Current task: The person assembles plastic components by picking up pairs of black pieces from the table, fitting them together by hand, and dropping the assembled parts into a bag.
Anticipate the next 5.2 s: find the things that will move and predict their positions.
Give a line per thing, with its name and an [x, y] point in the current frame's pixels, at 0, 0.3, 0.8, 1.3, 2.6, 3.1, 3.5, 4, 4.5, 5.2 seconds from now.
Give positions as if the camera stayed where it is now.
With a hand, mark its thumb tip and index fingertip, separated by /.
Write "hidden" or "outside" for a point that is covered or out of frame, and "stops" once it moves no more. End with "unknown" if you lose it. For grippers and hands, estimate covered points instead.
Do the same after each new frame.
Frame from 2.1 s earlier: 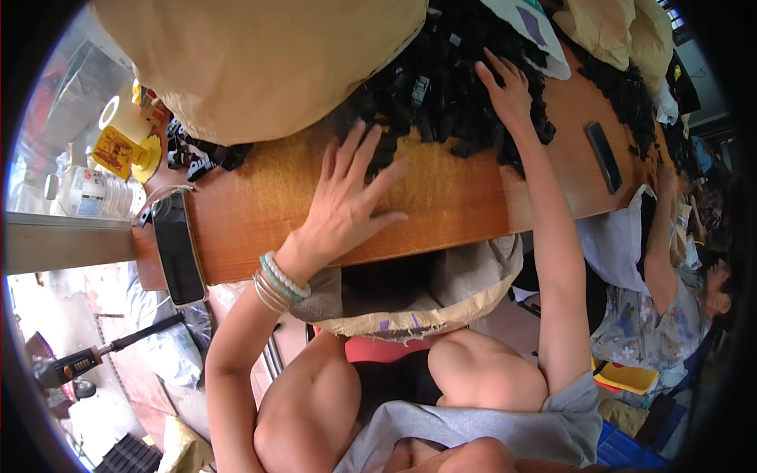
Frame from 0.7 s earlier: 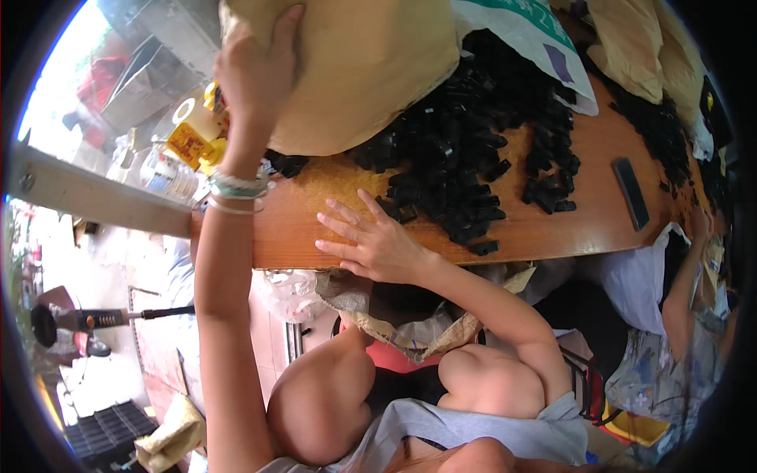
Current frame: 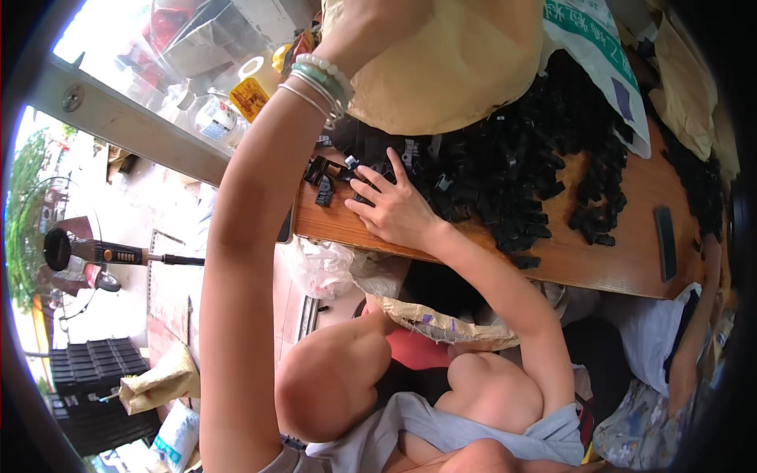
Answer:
large brown paper sack: [444, 61] [432, 57] [431, 78] stops
black plastic bracket: hidden hidden hidden [307, 146] [457, 296] [453, 316] [463, 271] [465, 272] [464, 285] hidden
black plastic insert: hidden hidden hidden hidden hidden hidden [529, 246] [487, 276] [482, 291] hidden
left hand: outside outside [300, 158]/[287, 148] [298, 158]/[307, 149] [445, 311]/[463, 282] [453, 330]/[453, 310] [465, 285]/[468, 265] [469, 288]/[466, 265] [464, 294]/[464, 267] [457, 264]/[463, 245]
right hand: [362, 215]/[350, 203] [361, 219]/[348, 207] [384, 230]/[377, 215] [451, 272]/[422, 274] [537, 197]/[540, 180] [545, 190]/[548, 184] [513, 244]/[522, 229] [480, 285]/[486, 269] [473, 298]/[476, 271] [505, 280]/[521, 263]

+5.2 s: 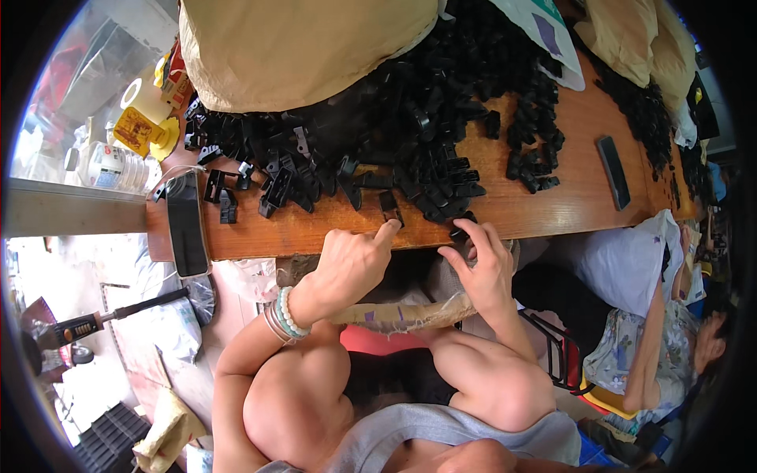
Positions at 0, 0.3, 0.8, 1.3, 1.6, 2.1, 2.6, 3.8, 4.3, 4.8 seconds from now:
black plastic bracket: [390, 208] [395, 214] [397, 251] [399, 255] [407, 256] [406, 258] hidden hidden hidden hidden
black plastic insert: [462, 227] [477, 218] [489, 216] [504, 203] [460, 239] [422, 257] hidden hidden hidden hidden
black plastic bracket: [374, 181] [374, 181] [374, 181] [374, 181] [374, 181] [374, 181] [377, 177] [395, 252] [390, 243] [396, 249]
black plastic insert: hidden hidden hidden hidden hidden hidden hidden [492, 211] [442, 231] [416, 247]
left hand: [388, 244]/[389, 222] [377, 238]/[399, 221] [399, 264]/[397, 235] [397, 267]/[395, 241] [404, 273]/[404, 246] [413, 273]/[408, 241] [368, 197]/[372, 185] [389, 242]/[389, 240] [395, 257]/[400, 229] [400, 262]/[407, 231]
right hand: [446, 248]/[458, 226] [477, 230]/[481, 218] [479, 221]/[487, 204] [514, 210]/[518, 198] [448, 252]/[468, 244] [424, 261]/[428, 239] [457, 227]/[456, 212] [487, 216]/[497, 196] [443, 244]/[445, 217] [408, 264]/[421, 224]

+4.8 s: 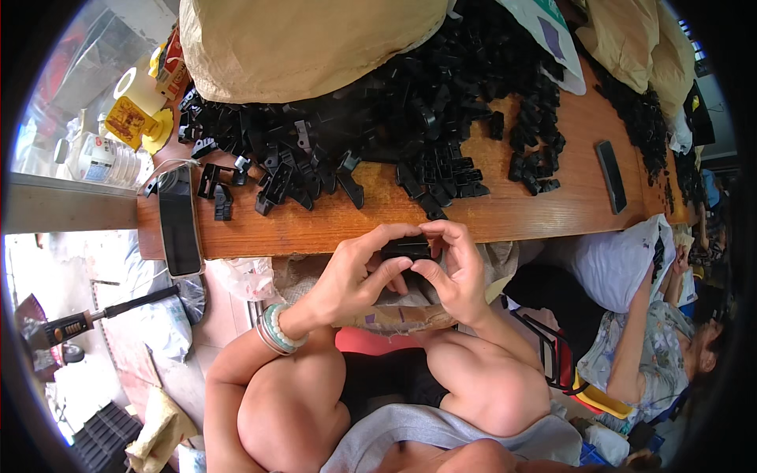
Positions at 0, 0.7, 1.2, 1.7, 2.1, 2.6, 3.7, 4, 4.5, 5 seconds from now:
black plastic bracket: [350, 184] [362, 184] [366, 210] [395, 237] [408, 242] [401, 247] hidden hidden hidden hidden
black plastic insert: hidden [432, 209] [418, 226] [422, 237] [431, 243] [421, 245] hidden hidden hidden hidden
black plastic bracket: hidden hidden hidden hidden hidden hidden [349, 229] [351, 228] [379, 231] [394, 238]
black plastic insert: hidden hidden hidden hidden hidden hidden [443, 201] [426, 230] [421, 225] [415, 238]
left hand: [403, 262]/[410, 230] [365, 198]/[346, 201] [370, 224]/[365, 196] [393, 253]/[394, 226] [406, 257]/[410, 231] [402, 259]/[405, 230] [357, 228]/[348, 219] [363, 230]/[358, 216] [383, 243]/[384, 209] [402, 250]/[399, 228]
right hand: [410, 264]/[424, 224] [442, 227]/[442, 220] [420, 238]/[416, 216] [421, 247]/[415, 222] [425, 252]/[427, 230] [414, 254]/[419, 229] [434, 207]/[447, 199] [432, 240]/[434, 225] [427, 237]/[431, 218] [416, 252]/[415, 238]

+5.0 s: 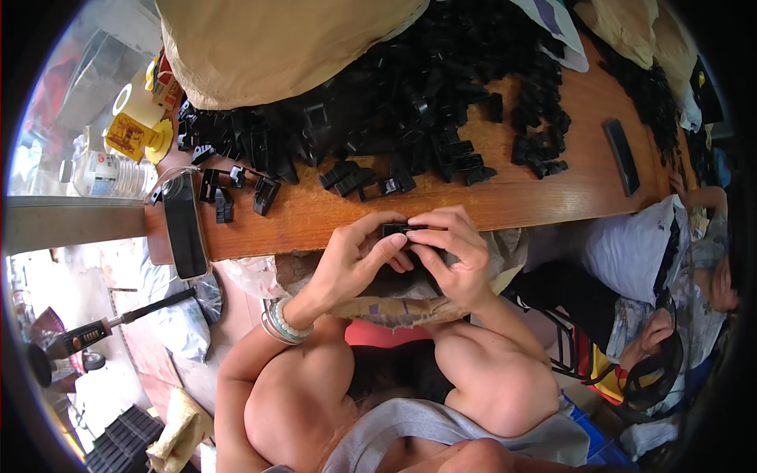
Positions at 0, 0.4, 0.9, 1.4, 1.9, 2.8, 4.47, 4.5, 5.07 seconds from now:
black plastic bracket: [394, 231] [413, 246] hidden hidden hidden hidden hidden hidden hidden
black plastic insert: [415, 229] [425, 246] hidden hidden hidden hidden hidden hidden hidden
black plastic bracket: [384, 187] [384, 187] [378, 205] [393, 223] [394, 232] hidden hidden hidden hidden
black plastic insert: [480, 175] [480, 175] [486, 193] [417, 225] [415, 230] hidden hidden hidden hidden
black plastic bracket: hidden hidden hidden hidden hidden hidden [332, 166] [332, 168] [379, 220]
black plastic insert: hidden hidden hidden hidden hidden hidden [469, 166] [472, 169] [408, 227]
left hand: [403, 243]/[400, 220] [398, 242]/[392, 222] [383, 218]/[373, 211] [399, 236]/[396, 215] [402, 244]/[399, 216] [351, 186]/[352, 168] [326, 180]/[331, 165] [325, 181]/[330, 167] [375, 225]/[386, 209]
right hand: [417, 243]/[414, 230] [435, 235]/[432, 222] [482, 198]/[485, 179] [415, 231]/[415, 212] [412, 244]/[412, 219] [471, 182]/[474, 166] [466, 173]/[471, 153] [468, 177]/[474, 158] [415, 231]/[416, 210]

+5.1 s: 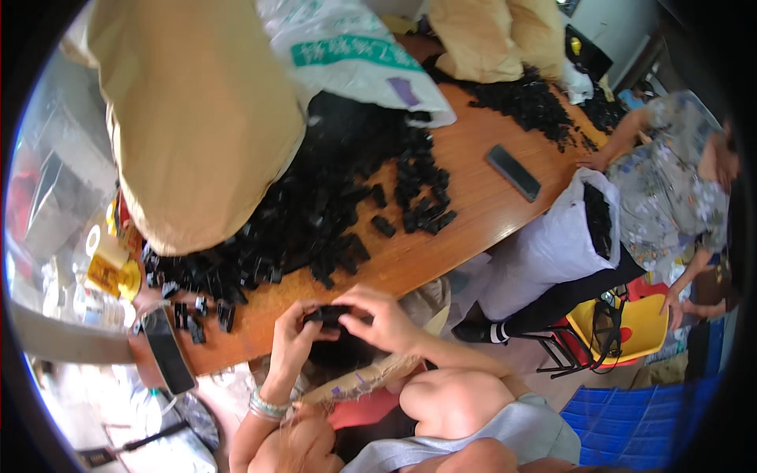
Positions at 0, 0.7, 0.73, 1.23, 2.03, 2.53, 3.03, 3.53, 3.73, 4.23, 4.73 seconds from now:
black plastic bracket: [317, 316] [315, 319] [314, 319] [326, 320] [329, 331] hidden hidden hidden hidden hidden hidden
black plastic bracket: hidden hidden hidden hidden [266, 269] [263, 265] [320, 307] [332, 318] [328, 322] hidden hidden
black plastic insert: hidden hidden hidden hidden [357, 246] [357, 246] [372, 255] [338, 317] [338, 318] hidden hidden
black plastic bracket: hidden hidden hidden hidden hidden hidden hidden [290, 264] [290, 264] [291, 263] [291, 294]
black plastic insert: hidden hidden hidden hidden hidden hidden hidden [342, 262] [342, 262] [342, 262] [352, 278]
left hand: [315, 320]/[319, 306] [318, 330]/[317, 316] [319, 331]/[318, 317] [327, 331]/[323, 311] [338, 338]/[327, 317] [269, 271]/[260, 266] [332, 322]/[321, 304] [339, 329]/[333, 315] [338, 329]/[329, 309] [287, 276]/[272, 259] [279, 290]/[279, 286]
right hand: [344, 315]/[339, 299] [333, 326]/[326, 309] [334, 324]/[327, 307] [348, 324]/[341, 309] [346, 331]/[336, 308] [373, 248]/[372, 240] [375, 257]/[367, 244] [348, 321]/[337, 310] [345, 321]/[331, 305] [368, 261]/[353, 250] [364, 290]/[361, 276]

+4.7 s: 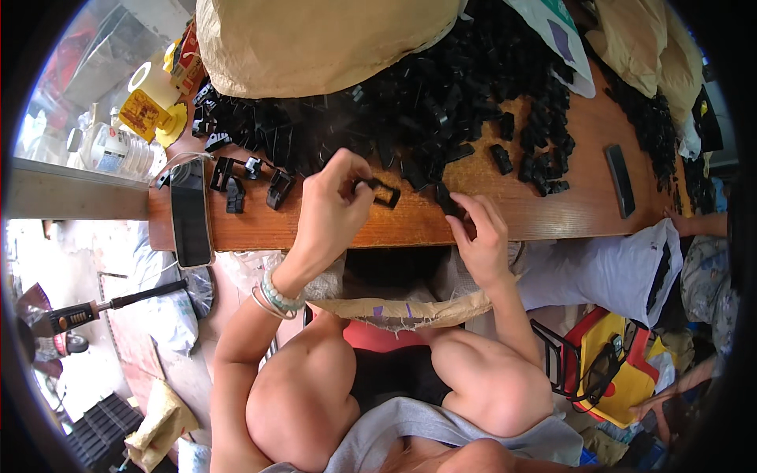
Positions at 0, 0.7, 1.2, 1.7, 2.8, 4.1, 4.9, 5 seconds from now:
black plastic bracket: [378, 192] [403, 227] [412, 238] hidden hidden hidden hidden hidden
black plastic insert: [448, 201] [423, 230] [431, 238] hidden hidden hidden hidden hidden
black plastic bracket: hidden hidden [411, 172] [404, 189] [419, 230] hidden hidden hidden
black plastic insert: hidden hidden hidden [449, 185] [438, 231] hidden hidden hidden
left hand: [359, 180]/[362, 176] [404, 240]/[401, 216] [417, 252]/[418, 223] [392, 194]/[391, 179] [423, 233]/[420, 196] [340, 124]/[339, 111] [375, 170]/[392, 147] [377, 168]/[391, 151]
right hand: [449, 218]/[455, 202] [426, 241]/[432, 226] [422, 247]/[422, 224] [443, 180]/[445, 165] [433, 239]/[430, 219] [406, 250]/[411, 231] stops

